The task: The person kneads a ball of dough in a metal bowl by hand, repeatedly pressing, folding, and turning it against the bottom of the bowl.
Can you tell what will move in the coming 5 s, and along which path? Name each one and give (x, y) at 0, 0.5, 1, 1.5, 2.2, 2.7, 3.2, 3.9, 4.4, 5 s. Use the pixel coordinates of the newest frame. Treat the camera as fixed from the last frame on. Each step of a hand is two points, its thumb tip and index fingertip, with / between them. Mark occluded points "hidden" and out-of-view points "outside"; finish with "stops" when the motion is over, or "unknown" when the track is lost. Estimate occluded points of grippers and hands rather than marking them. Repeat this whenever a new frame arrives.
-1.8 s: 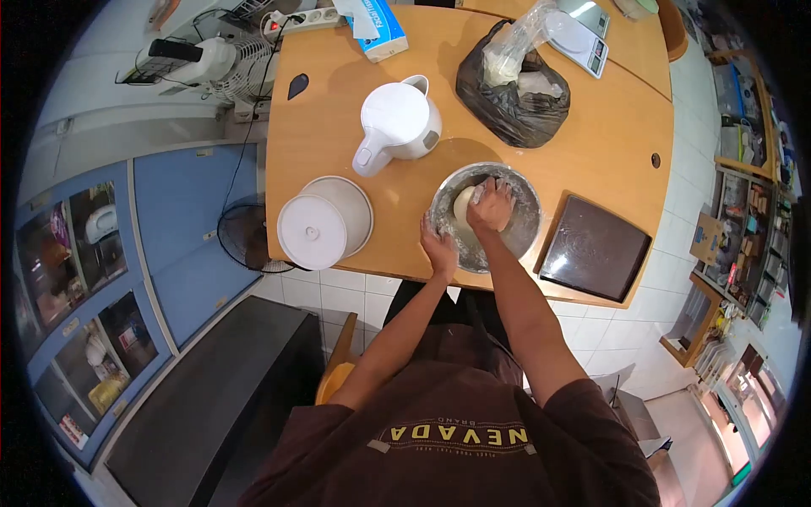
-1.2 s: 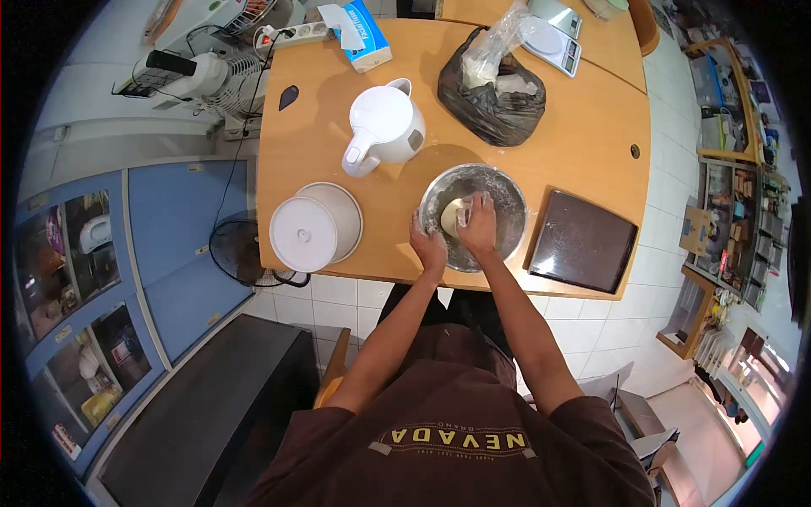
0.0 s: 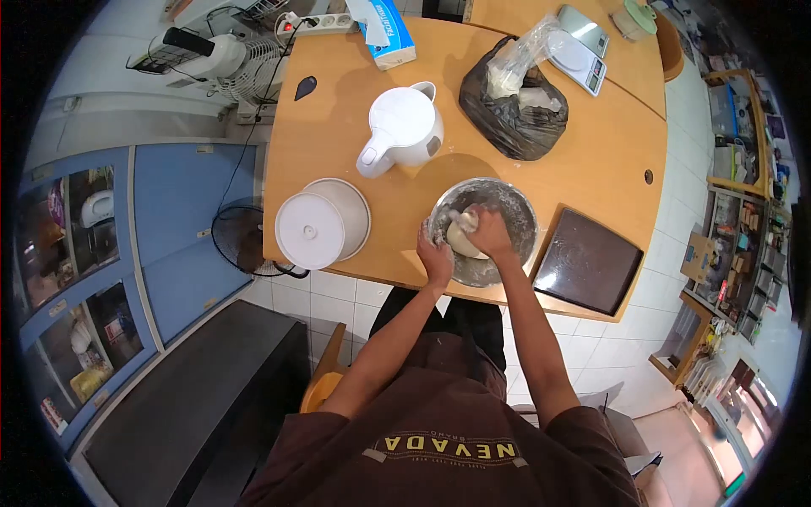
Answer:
ball of dough: (465, 236) (475, 235) (468, 233) (471, 230) (472, 240) (473, 225) (476, 243) (486, 250) (483, 235) (477, 237)
left hand: (439, 239)/(430, 217) (442, 242)/(434, 216) (444, 238)/(435, 216) (445, 241)/(434, 217) (444, 231)/(443, 209) stops
right hand: (458, 223)/(470, 208) (470, 231)/(476, 213) (458, 224)/(461, 213) (469, 202)/(475, 200) (466, 227)/(474, 217) (478, 201)/(484, 198) (465, 234)/(473, 214) (474, 231)/(481, 220) (478, 223)/(483, 207) (478, 202)/(483, 201)

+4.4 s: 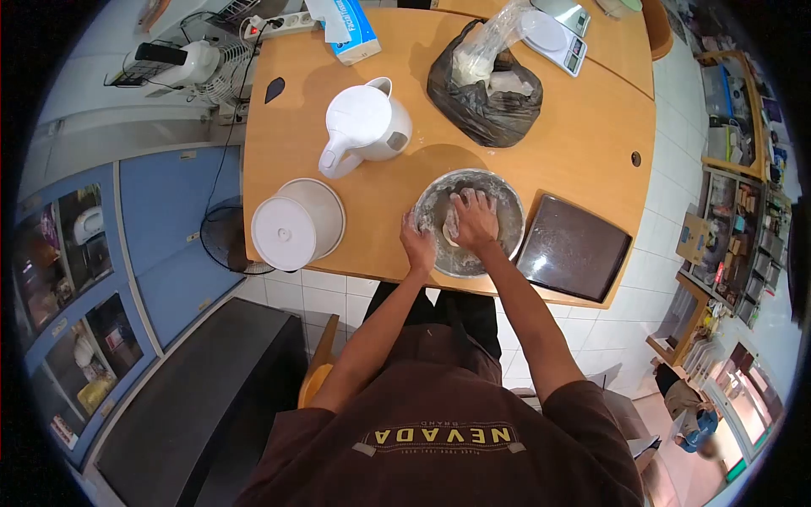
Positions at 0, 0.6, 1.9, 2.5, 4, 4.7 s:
ball of dough: (456, 227) (451, 229) (439, 224) (431, 241) (443, 229) (441, 232)
metal mixing bowl: (469, 223) (464, 222) (448, 220) (448, 220) (458, 219) (455, 229)
left hand: (423, 229)/(415, 208) (419, 228)/(410, 204) (404, 234)/(389, 213) (402, 230)/(394, 208) (417, 236)/(412, 219) (409, 221)/(406, 200)
right hand: (451, 215)/(455, 199) (450, 194)/(455, 192) (436, 190)/(445, 183) (436, 219)/(443, 212) (460, 226)/(467, 201) (436, 207)/(447, 201)

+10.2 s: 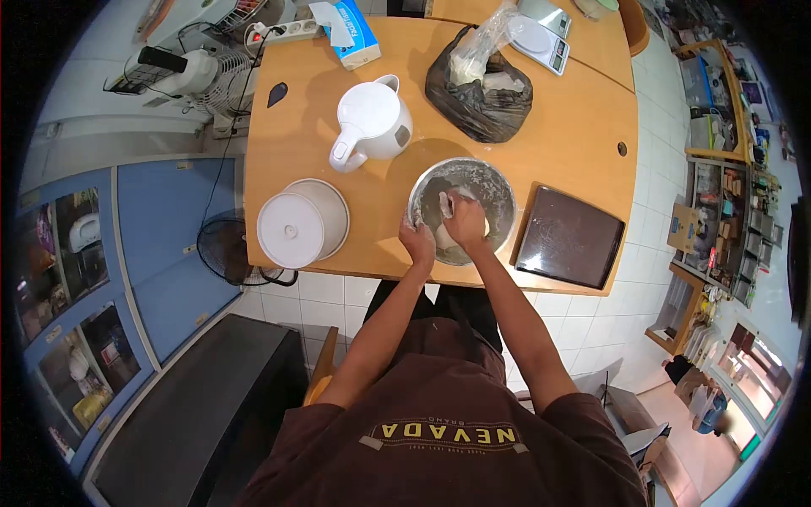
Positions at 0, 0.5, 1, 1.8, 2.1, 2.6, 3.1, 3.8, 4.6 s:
ball of dough: (452, 234) (460, 227) (453, 217) (453, 218) (450, 216) (456, 210) (455, 213) (452, 222) (459, 212)
right hand: (444, 206)/(449, 200) (444, 213)/(451, 195) (444, 195)/(451, 181) (461, 218)/(480, 198) (452, 203)/(470, 191) (451, 202)/(457, 184) (452, 223)/(449, 197) (447, 190)/(453, 187) (443, 188)/(453, 182)

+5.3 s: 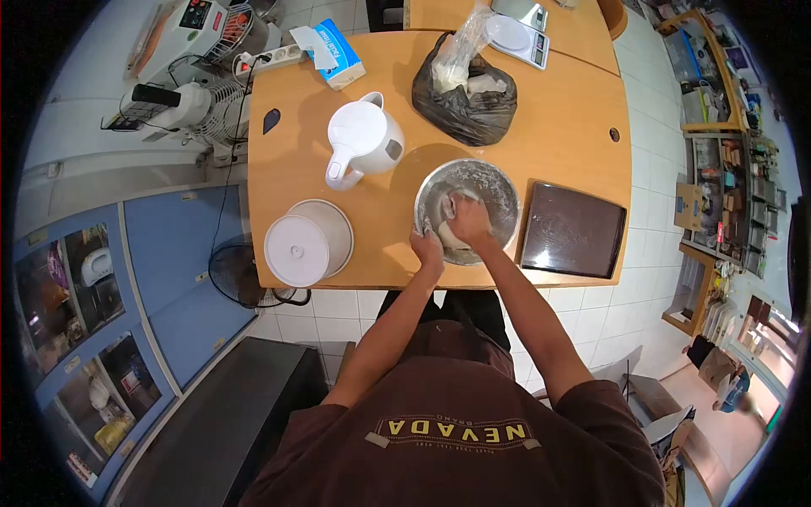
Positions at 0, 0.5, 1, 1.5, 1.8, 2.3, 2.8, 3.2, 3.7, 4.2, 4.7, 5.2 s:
ball of dough: (455, 232) (456, 222) (454, 223) (459, 232) (450, 225) (453, 221) (457, 222) (448, 224) (446, 218) (446, 214) (449, 220) (458, 217)
right hand: (446, 211)/(451, 203) (441, 205)/(447, 197) (448, 197)/(456, 182) (462, 198)/(467, 199) (449, 208)/(456, 199) (449, 196)/(460, 182) (472, 196)/(478, 199) (458, 207)/(467, 198) (437, 204)/(442, 196) (446, 195)/(453, 187) (445, 212)/(458, 198) (459, 231)/(472, 200)

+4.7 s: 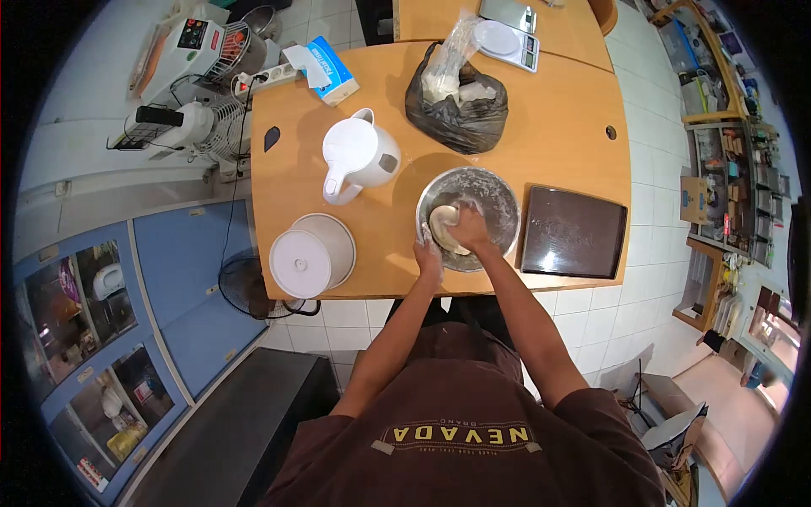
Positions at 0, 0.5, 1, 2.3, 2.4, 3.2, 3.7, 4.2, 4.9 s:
ball of dough: (447, 228) (455, 226) (461, 224) (453, 231) (453, 231) (458, 225) (456, 221) (457, 222) (474, 222)
metal mixing bowl: (468, 219) (466, 223) (469, 218) (472, 223) (471, 222) (477, 214) (477, 216) (477, 215) (482, 202)
left hand: (424, 225)/(432, 222) (422, 228)/(425, 224) (424, 212)/(423, 207) (426, 212)/(423, 202) (428, 210)/(424, 201) (430, 202)/(426, 196) (431, 200)/(429, 193) (429, 204)/(428, 198) (439, 201)/(435, 194)
right hand: (442, 221)/(456, 206) (457, 239)/(469, 207) (463, 219)/(476, 205) (458, 250)/(466, 214) (460, 250)/(466, 216) (456, 220)/(464, 212) (459, 209)/(469, 191) (456, 201)/(466, 198) (467, 209)/(475, 201)

